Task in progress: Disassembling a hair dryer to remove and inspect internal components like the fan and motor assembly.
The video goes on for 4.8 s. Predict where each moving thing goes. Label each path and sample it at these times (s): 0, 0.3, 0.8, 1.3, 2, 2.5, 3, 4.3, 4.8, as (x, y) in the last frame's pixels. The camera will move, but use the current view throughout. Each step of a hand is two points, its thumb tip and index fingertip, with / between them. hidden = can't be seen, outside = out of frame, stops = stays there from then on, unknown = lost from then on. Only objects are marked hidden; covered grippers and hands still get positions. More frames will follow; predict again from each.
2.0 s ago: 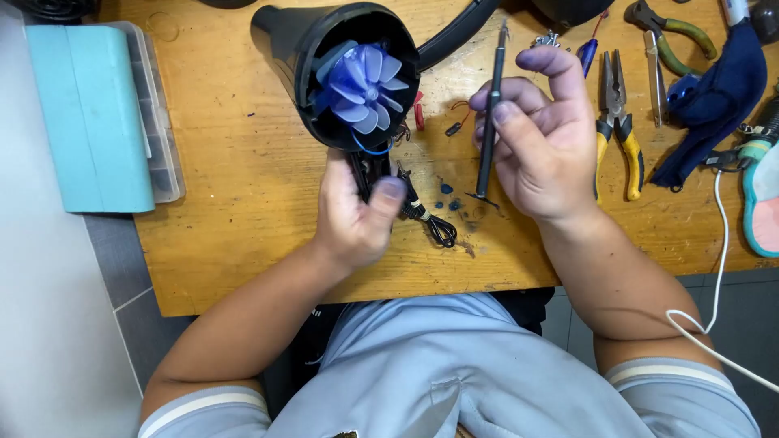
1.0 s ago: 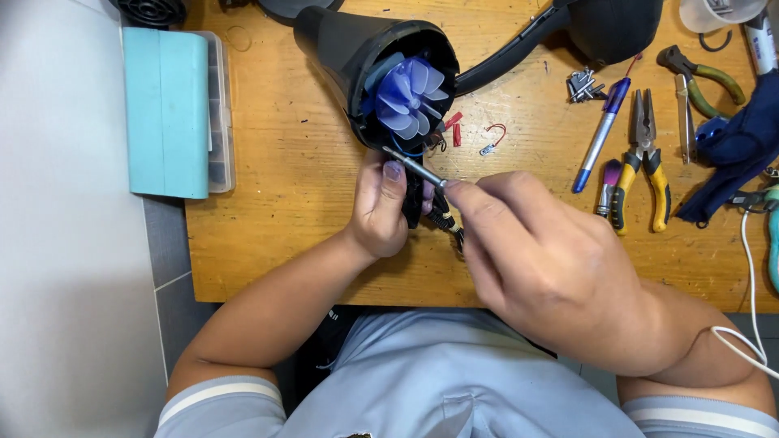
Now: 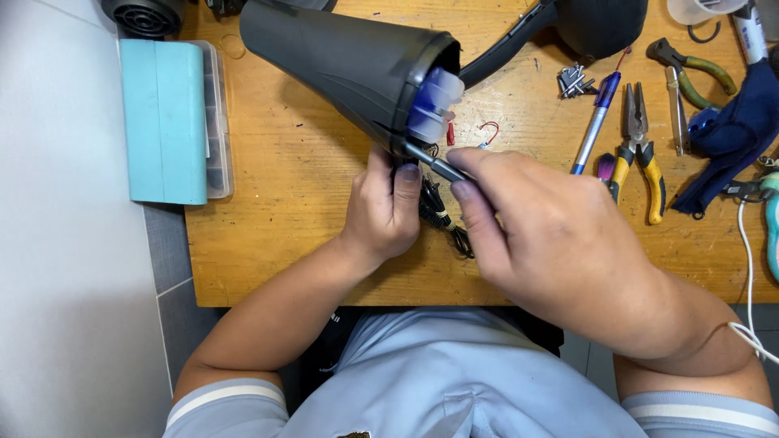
black hair dryer with blue fan: (363, 71) (385, 69) (377, 66) (377, 65) (382, 61) (441, 88) (484, 126) (389, 62) (387, 62)
black precision screwdriver: (450, 174) (482, 163) (474, 159) (488, 161) (495, 158) (523, 161) hidden (513, 155) (515, 156)
left hand: (412, 168)/(411, 153) (423, 177)/(410, 155) (421, 173)/(400, 142) (422, 170)/(402, 134) (426, 167)/(406, 136) (451, 182)/(436, 139) (456, 189)/(443, 160) (432, 171)/(423, 127) (433, 168)/(423, 120)
right hand: (463, 192)/(454, 157) (486, 173)/(501, 176) (476, 167)/(478, 141) (479, 161)/(486, 154) (482, 161)/(490, 152) (524, 158)/(507, 157) (531, 156)/(518, 161) (518, 160)/(514, 141) (507, 161)/(513, 131)

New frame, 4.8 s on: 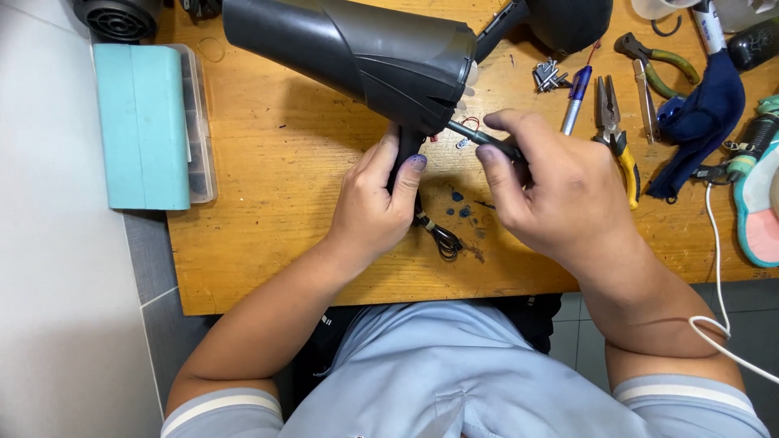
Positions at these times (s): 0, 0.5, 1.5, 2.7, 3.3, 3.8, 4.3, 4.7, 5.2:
black hair dryer with blue fan: (368, 58) (361, 55) (359, 56) (363, 56) (364, 55) (365, 55) (372, 58) (352, 59) (356, 57)
black precision screwdriver: (497, 145) (484, 138) (474, 132) (480, 137) (483, 141) (468, 135) (461, 134) (529, 141) (577, 115)
small silver screw: hidden hidden hidden hidden hidden hidden (394, 101) (474, 104) (550, 103)
left hand: (417, 161)/(406, 115) (411, 157)/(407, 114) (409, 157)/(405, 112) (409, 155)/(404, 109) (411, 157)/(408, 113) (408, 159)/(411, 118) (397, 156)/(412, 167) (380, 146)/(401, 150) (381, 142)/(395, 161)
right hand: (489, 150)/(493, 121) (483, 143)/(492, 123) (479, 133)/(485, 131) (477, 136)/(487, 128) (476, 146)/(487, 113) (475, 140)/(477, 121) (488, 135)/(473, 133) (540, 156)/(527, 131) (578, 122)/(580, 115)

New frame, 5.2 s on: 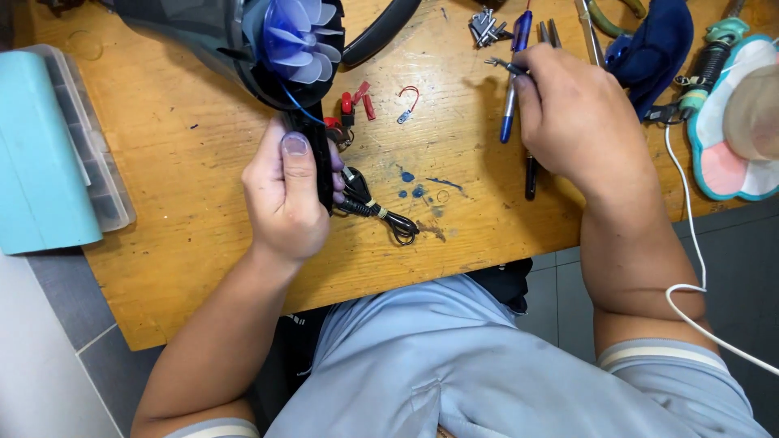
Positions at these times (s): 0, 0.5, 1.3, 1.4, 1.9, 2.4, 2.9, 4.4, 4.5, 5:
black hair dryer with blue fan: (243, 36) (245, 32) (281, 52) (280, 59) (270, 58) (273, 63) (279, 60) (290, 39) (290, 40) (283, 38)
black precision screwdriver: (520, 71) (513, 19) (490, 35) (480, 46) (429, 104) (435, 113) (442, 115) (449, 86) (440, 80) (445, 87)
left hand: (297, 137)/(322, 153) (300, 136)/(322, 156) (295, 149)/(329, 137) (297, 157)/(326, 135) (314, 180)/(340, 158) (330, 186)/(349, 175) (334, 187)/(359, 169) (346, 168)/(348, 160) (346, 168)/(353, 153) (344, 166)/(339, 173)
right hand: (521, 79)/(523, 70) (522, 24)/(525, 27) (497, 55)/outside (490, 73)/outside (431, 114)/(429, 82) (450, 127)/(442, 108) (454, 130)/(449, 107) (438, 94)/(448, 48) (450, 90)/(454, 95) (435, 94)/(447, 64)

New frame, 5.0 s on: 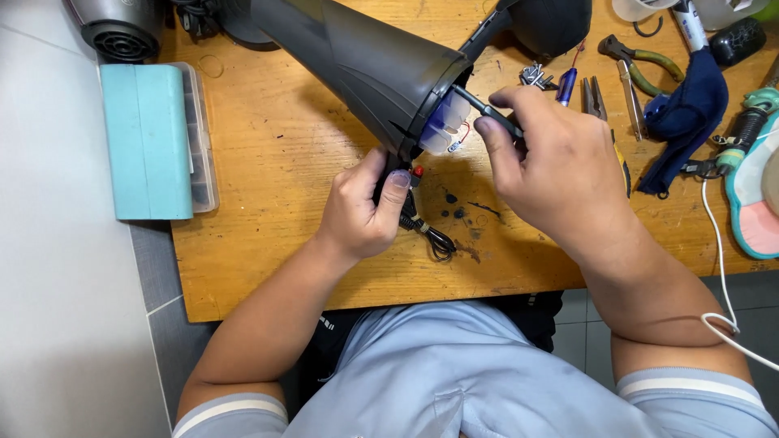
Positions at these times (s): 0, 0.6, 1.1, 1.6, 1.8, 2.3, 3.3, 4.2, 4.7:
black hair dryer with blue fan: (371, 71) (376, 72) (378, 72) (379, 73) (380, 74) (372, 79) (366, 84) (357, 84) (357, 83)
black precision screwdriver: (497, 118) (501, 118) (500, 120) (503, 119) (492, 114) (489, 127) (479, 138) (482, 141) (471, 137)
left hand: (404, 175)/(396, 182) (405, 173)/(403, 172) (406, 174)/(406, 170) (406, 174)/(407, 166) (408, 174)/(410, 166) (423, 183)/(396, 164) (416, 165)/(379, 173) (408, 165)/(378, 168) (413, 169)/(383, 158)
right hand: (488, 123)/(500, 100) (491, 121)/(500, 90) (489, 122)/(502, 103) (492, 122)/(505, 101) (498, 120)/(500, 122) (475, 129)/(490, 112) (469, 140)/(489, 140) (483, 150)/(488, 135) (473, 142)/(472, 124)

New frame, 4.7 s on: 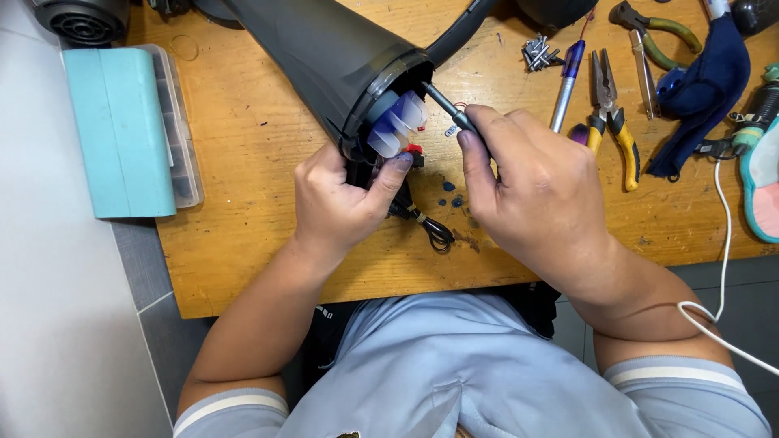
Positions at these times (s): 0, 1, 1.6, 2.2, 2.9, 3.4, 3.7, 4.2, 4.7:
black hair dryer with blue fan: (341, 66) (346, 68) (389, 97) (380, 86) (373, 81) (363, 76) stops
black precision screwdriver: (467, 125) (469, 127) (489, 148) (479, 140) (480, 137) (467, 126) (481, 134) stops
left hand: (405, 160)/(373, 147) (409, 162)/(370, 165) (429, 183)/(404, 182) (425, 175)/(391, 169) (420, 168)/(392, 157) (415, 163)/(374, 165) (417, 163)/(367, 172) (420, 168)/(370, 172) (422, 171)/(385, 150)
right hand: (469, 131)/(468, 111) (471, 133)/(471, 112) (491, 159)/(512, 173) (483, 148)/(498, 140) (473, 143)/(494, 127) (471, 131)/(482, 137) (465, 135)/(486, 109) (472, 143)/(495, 125) (484, 143)/(487, 129)

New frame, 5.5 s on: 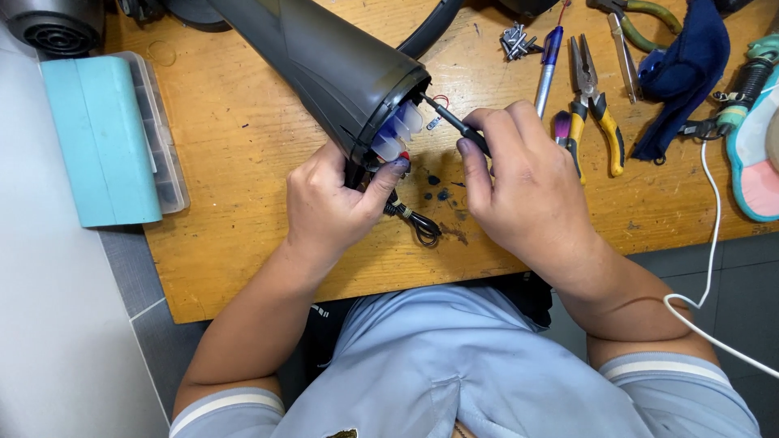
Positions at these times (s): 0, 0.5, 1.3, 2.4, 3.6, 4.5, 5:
black precision screwdriver: (473, 136) (465, 128) (460, 127) (457, 129) (475, 138) (446, 140) (436, 147)
right hand: (468, 145)/(470, 122) (469, 136)/(463, 116) (464, 137)/(456, 110) (461, 138)/(451, 110) (463, 138)/(468, 119) (475, 106)/(454, 109) (454, 96)/(441, 94)

